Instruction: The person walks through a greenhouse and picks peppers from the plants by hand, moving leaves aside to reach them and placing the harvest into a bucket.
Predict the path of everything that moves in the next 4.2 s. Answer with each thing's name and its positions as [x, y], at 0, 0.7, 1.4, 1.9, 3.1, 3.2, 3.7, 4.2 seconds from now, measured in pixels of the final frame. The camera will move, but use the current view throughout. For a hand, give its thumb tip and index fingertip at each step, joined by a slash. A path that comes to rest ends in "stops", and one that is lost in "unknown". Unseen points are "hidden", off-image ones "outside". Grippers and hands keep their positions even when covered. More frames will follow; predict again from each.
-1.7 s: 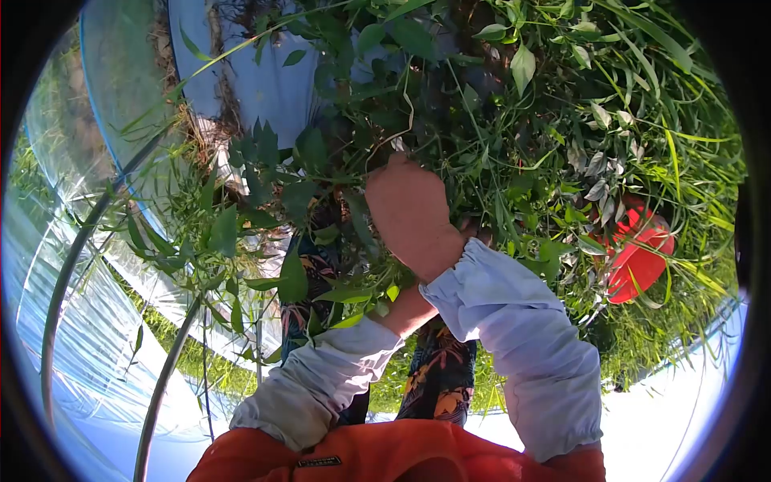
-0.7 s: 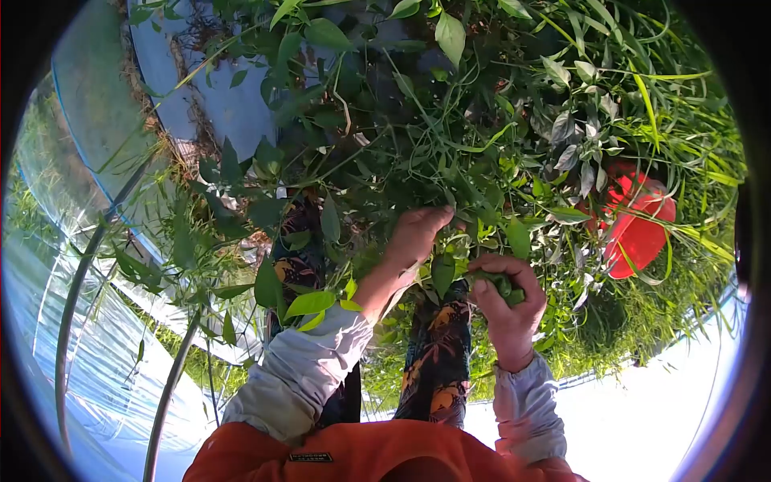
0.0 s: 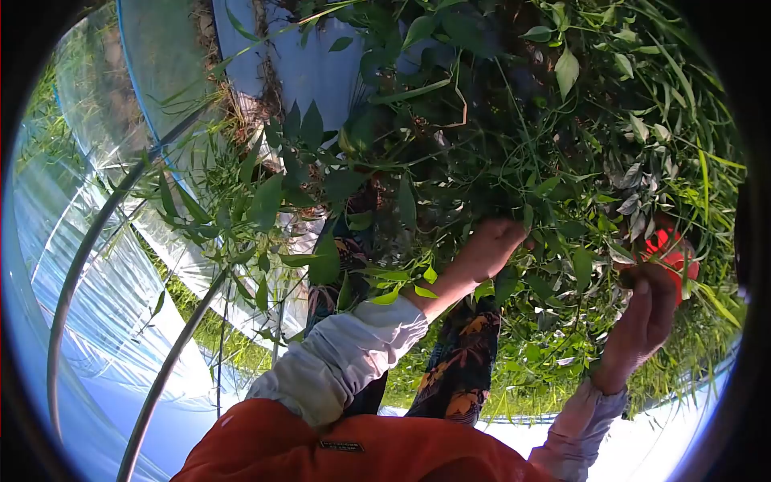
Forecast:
handful of green peppers: hidden hidden hidden hidden hidden hidden [115, 329] [356, 68]
left hand: [525, 224]/[530, 242] [384, 201]/[392, 187] [356, 187]/[368, 160] [339, 178]/[359, 163] [323, 160]/[353, 150] [316, 159]/[345, 148] [326, 151]/[350, 141] [347, 173]/[360, 155]
right hand: [641, 287]/[644, 269] [420, 180]/[408, 157] [358, 117]/[359, 106] [290, 175]/[299, 147] [264, 77]/[274, 102] [228, 103]/[248, 109] [139, 349]/[118, 334] outside/[307, 46]

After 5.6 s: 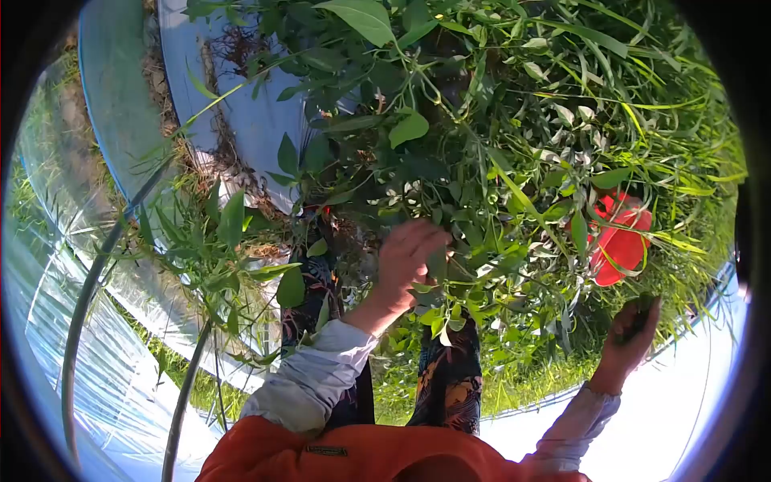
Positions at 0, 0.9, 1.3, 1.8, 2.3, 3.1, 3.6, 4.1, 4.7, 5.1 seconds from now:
handful of green peppers: hidden hidden hidden hidden hidden hidden hidden hidden [483, 285] [509, 272]
left hand: [445, 262]/[440, 235] [394, 217]/[407, 207] [396, 208]/[401, 195] [368, 183]/[369, 174] [423, 226]/[412, 220] [408, 191]/[412, 195] [412, 203]/[414, 191] [422, 220]/[437, 216] [444, 289]/[454, 280] [432, 281]/[444, 276]
right hand: [659, 305]/[648, 299] [490, 192]/[493, 187] [358, 177]/[363, 166] [507, 211]/[523, 190] [409, 297]/[418, 269] [456, 286]/[458, 278] [493, 254]/[493, 244] [417, 303]/[414, 292] [480, 287]/[478, 280] [502, 272]/[502, 258]

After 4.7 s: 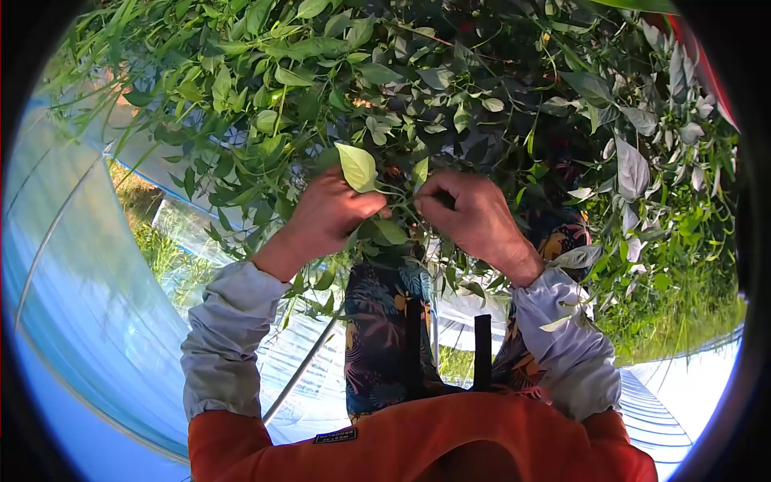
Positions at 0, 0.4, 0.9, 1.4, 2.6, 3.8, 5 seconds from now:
handful of green peppers: [443, 198] [473, 164] [468, 175] hidden hidden hidden hidden
left hand: [375, 223]/[379, 209] [343, 221]/[355, 211] [341, 230]/[347, 215] [420, 188]/[408, 187] [351, 74]/[357, 68] [404, 144]/[415, 121] [418, 180]/[419, 171]
right hand: [429, 204]/[430, 195] [446, 171]/[444, 150] [449, 185]/[444, 178] [429, 190]/[436, 178] [451, 158]/[438, 160] [438, 199]/[439, 182] [435, 165]/[433, 154]

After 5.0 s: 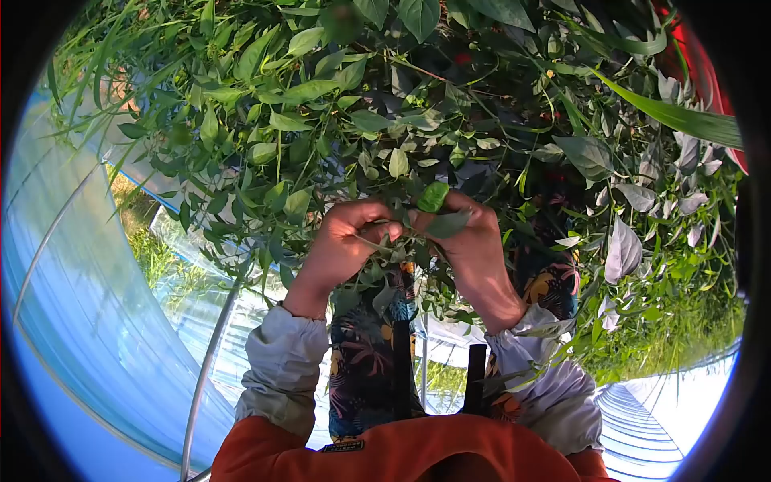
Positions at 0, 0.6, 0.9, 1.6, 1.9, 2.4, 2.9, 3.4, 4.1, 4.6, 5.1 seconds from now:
handful of green peppers: hidden [496, 174] [418, 259] [460, 190] [434, 208] [422, 220] [427, 219] [426, 217] [410, 231] [422, 217] [417, 215]
left hand: [398, 231]/[400, 222] [420, 225]/[420, 214] [372, 88]/[378, 79] [373, 123]/[373, 117] [386, 173]/[368, 140] [372, 130]/[360, 110] [364, 100]/[369, 94] [343, 160]/[354, 151] [361, 141]/[366, 133] [351, 100]/[362, 100] [356, 113]/[368, 106]
right hand: [415, 220]/[415, 206] [466, 178]/[486, 168] [407, 292]/[405, 262] [433, 189]/[435, 174] [411, 212]/[420, 175] [404, 232]/[409, 218] [409, 230]/[407, 216] [410, 223]/[408, 204] [394, 243]/[400, 225] [402, 226]/[410, 209] [400, 220]/[405, 205]

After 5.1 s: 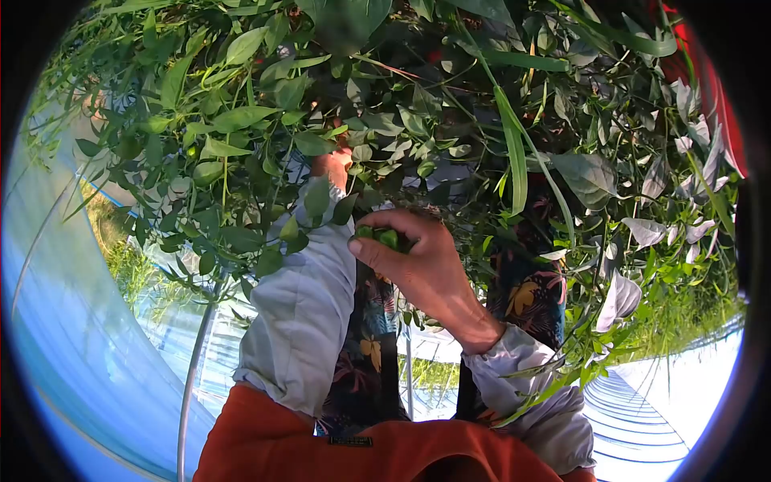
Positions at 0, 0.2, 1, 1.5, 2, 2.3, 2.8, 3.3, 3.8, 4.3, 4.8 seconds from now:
handful of green peppers: [382, 237] [380, 238] [373, 242] [378, 255] [382, 254] [382, 259] [376, 251] [381, 238] [386, 224] hidden hidden
left hand: [318, 118]/[333, 109] [328, 118]/[346, 106] [362, 93]/[391, 83] [356, 97]/[383, 89] [355, 119]/[347, 101] [403, 124]/[404, 104] [386, 147]/[388, 141] [357, 159]/[368, 150] [306, 259]/[328, 196] outside [493, 60]/[484, 27]
right hand: [362, 245]/[368, 225] [358, 246]/[366, 227] [350, 251]/[356, 238] [353, 262]/[357, 252] [363, 257]/[357, 251] [357, 266]/[355, 263] [360, 251]/[354, 249] [380, 217]/[376, 206] [372, 252]/[374, 204] unknown

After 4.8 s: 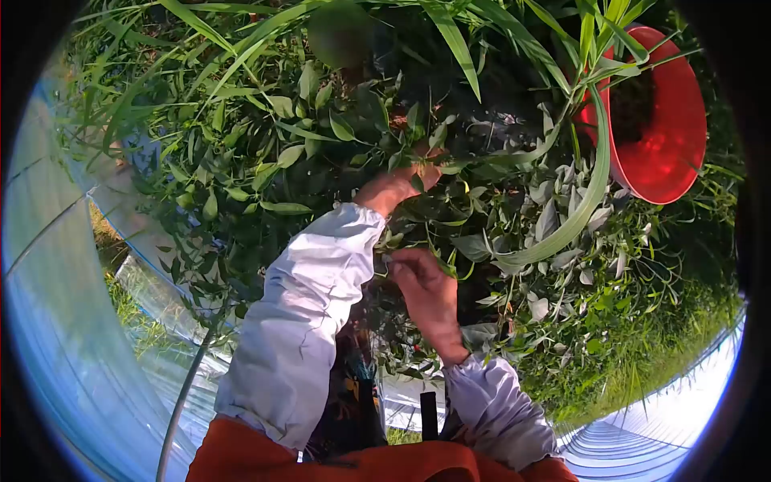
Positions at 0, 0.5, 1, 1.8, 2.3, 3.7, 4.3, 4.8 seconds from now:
green pepper: hidden hidden hidden hidden [303, 172] [354, 253] hidden hidden
left hand: [441, 170]/[438, 144] [284, 188]/[299, 201] [251, 182]/[260, 190] [315, 210]/[321, 191] [259, 211]/[276, 196] [324, 220]/[329, 203] [331, 235]/[330, 208] [292, 200]/[309, 191]
right hand: [397, 271]/[395, 259] [407, 243]/[408, 228] [392, 235]/[404, 200] [386, 234]/[384, 220] [381, 231]/[379, 214] [326, 245]/[341, 237] [343, 239]/[348, 227] [361, 221]/[360, 220]

